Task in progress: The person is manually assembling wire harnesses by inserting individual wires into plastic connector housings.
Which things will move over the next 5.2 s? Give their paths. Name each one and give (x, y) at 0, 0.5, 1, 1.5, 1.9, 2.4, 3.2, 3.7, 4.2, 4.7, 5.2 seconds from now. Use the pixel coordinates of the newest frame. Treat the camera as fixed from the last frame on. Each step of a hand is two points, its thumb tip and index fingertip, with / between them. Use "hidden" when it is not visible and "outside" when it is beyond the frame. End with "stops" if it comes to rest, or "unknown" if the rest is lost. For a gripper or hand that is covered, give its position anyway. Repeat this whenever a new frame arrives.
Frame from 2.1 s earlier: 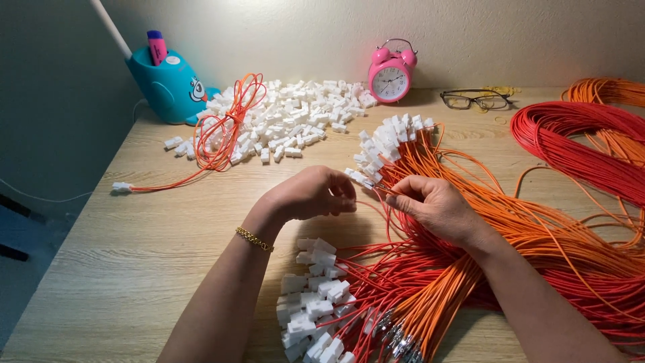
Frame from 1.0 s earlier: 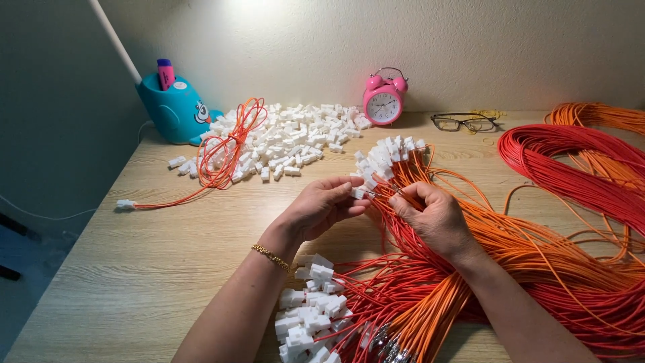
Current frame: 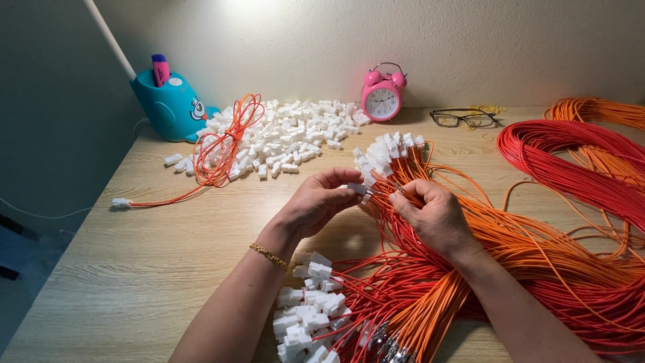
red wire with white connector: (359, 190) (363, 191) (367, 195) (368, 196) (371, 195) (371, 197) (367, 195) (371, 197) stops

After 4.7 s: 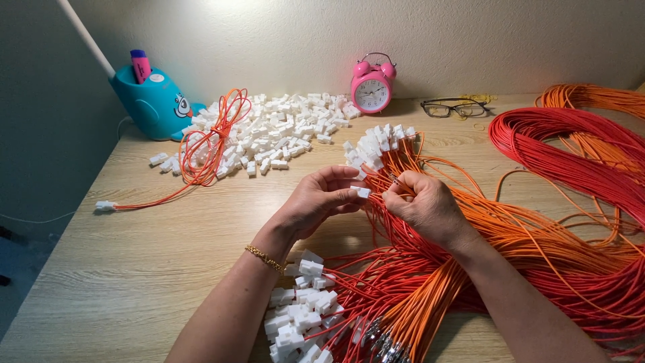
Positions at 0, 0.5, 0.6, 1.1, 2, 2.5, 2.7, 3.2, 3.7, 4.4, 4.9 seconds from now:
bunch of orange wires with metal terminals: (397, 186) (397, 186) (398, 187) (397, 186) (396, 186) (396, 187) (392, 190) (392, 180) (383, 192) stops
left hand: (358, 193)/(358, 172) (357, 193)/(358, 173) (359, 194)/(359, 174) (359, 194)/(358, 173) (355, 188)/(359, 176) (358, 191)/(360, 176) (361, 194)/(362, 178) (354, 188)/(354, 173) (355, 187)/(353, 172) (365, 187)/(363, 183) (368, 190)/(366, 187)
right hand: (386, 199)/(390, 201) (387, 197)/(388, 197) (387, 196)/(388, 197) (389, 199)/(390, 198) (387, 197)/(387, 196) (386, 198)/(387, 198) (382, 199)/(384, 200) (386, 182)/(385, 188) (376, 196)/(373, 201) (377, 193)/(380, 206) (377, 189)/(376, 197)

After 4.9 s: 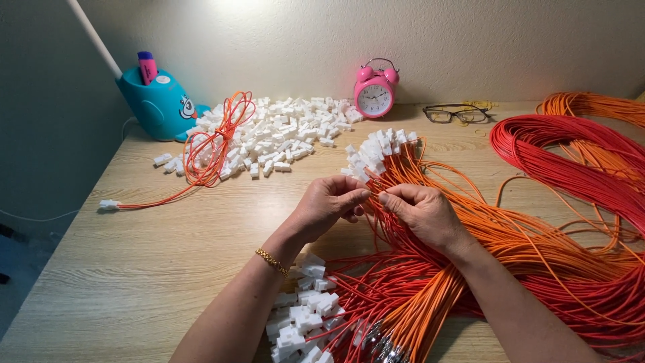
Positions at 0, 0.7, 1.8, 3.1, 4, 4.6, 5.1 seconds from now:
red wire with white connector: (367, 193) (370, 193) (366, 191) (353, 198) hidden hidden hidden
red wire with white connector: hidden hidden hidden hidden (353, 233) (343, 193) (346, 188)
left hand: (370, 193)/(368, 190) (373, 195)/(370, 193) (376, 198)/(372, 200) (348, 206)/(348, 194) (355, 234)/(353, 227) (340, 181)/(346, 183) (336, 182)/(349, 176)
right hand: (379, 192)/(378, 200) (380, 190)/(380, 197) (391, 186)/(389, 194) (384, 203)/(384, 205) (384, 204)/(383, 207) (384, 198)/(384, 201) (387, 196)/(384, 202)

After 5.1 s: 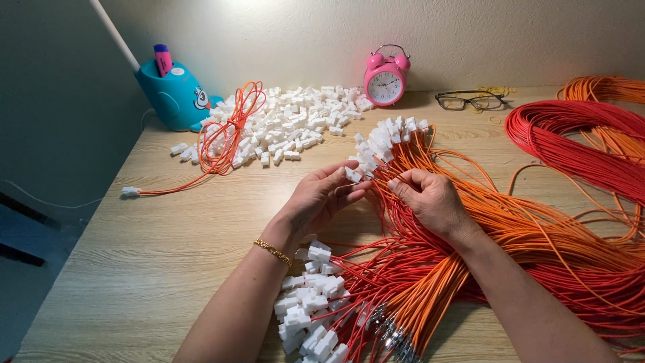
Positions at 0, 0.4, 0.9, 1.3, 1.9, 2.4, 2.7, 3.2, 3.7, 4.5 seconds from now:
red wire with white connector: (354, 175) (356, 178) (359, 181) (359, 180) (359, 180) (362, 181) (367, 186) (368, 185) (367, 186) (363, 181)
left hand: (344, 169)/(357, 164) (348, 176)/(355, 164) (350, 170)/(353, 171) (353, 163)/(352, 182) (352, 161)/(354, 182) (356, 164)/(359, 184) (366, 168)/(365, 188) (367, 168)/(364, 189) (367, 171)/(364, 177) (354, 174)/(359, 173)

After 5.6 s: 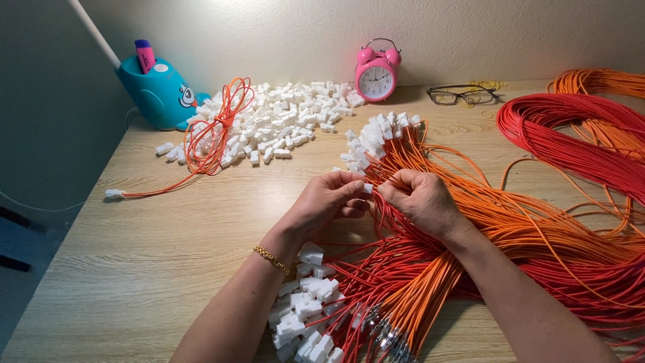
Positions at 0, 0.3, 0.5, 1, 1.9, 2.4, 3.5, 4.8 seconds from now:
red wire with white connector: (368, 189) (367, 186) (364, 183) (350, 184) hidden hidden hidden hidden
red wire with white connector: hidden hidden hidden hidden (334, 228) (330, 242) (331, 206) (364, 178)
bunch of orange wires with metal terminals: (388, 184) (387, 181) (392, 166) (377, 187) (377, 199) (384, 201) (390, 191) (388, 182)
left hand: (362, 182)/(364, 180) (364, 180)/(366, 178) (361, 178)/(360, 172) (342, 233)/(338, 225) (359, 224)/(361, 225) (340, 235)/(337, 231) (333, 198)/(334, 202) (362, 184)/(363, 179)
right hand: (383, 192)/(385, 196) (384, 184)/(381, 192) (390, 172)/(387, 175) (376, 191)/(371, 197) (368, 206)/(370, 213) (374, 219)/(386, 228) (378, 203)/(386, 215) (379, 188)/(379, 193)

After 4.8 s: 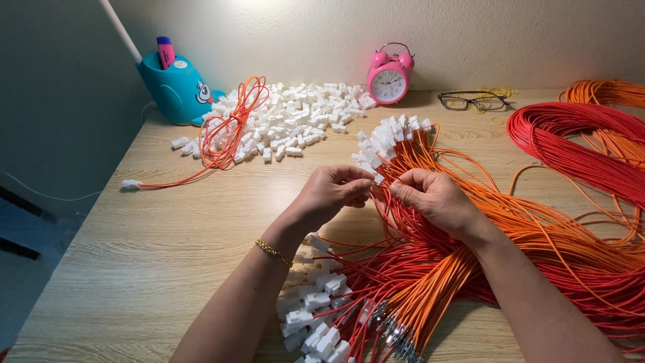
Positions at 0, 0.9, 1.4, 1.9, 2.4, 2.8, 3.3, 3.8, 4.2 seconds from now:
red wire with white connector: (376, 178) (361, 176) (356, 174) (360, 178) (361, 177) (362, 176) (368, 180) stops
left hand: (373, 184)/(374, 180) (360, 177)/(366, 162) (348, 166)/(348, 162) (361, 177)/(360, 159) (359, 179)/(356, 159) (360, 179)/(356, 159) (367, 182)/(363, 164) stops
right hand: (390, 188)/(389, 193) (391, 184)/(392, 191) (390, 184)/(391, 193) (395, 181)/(395, 185) stops

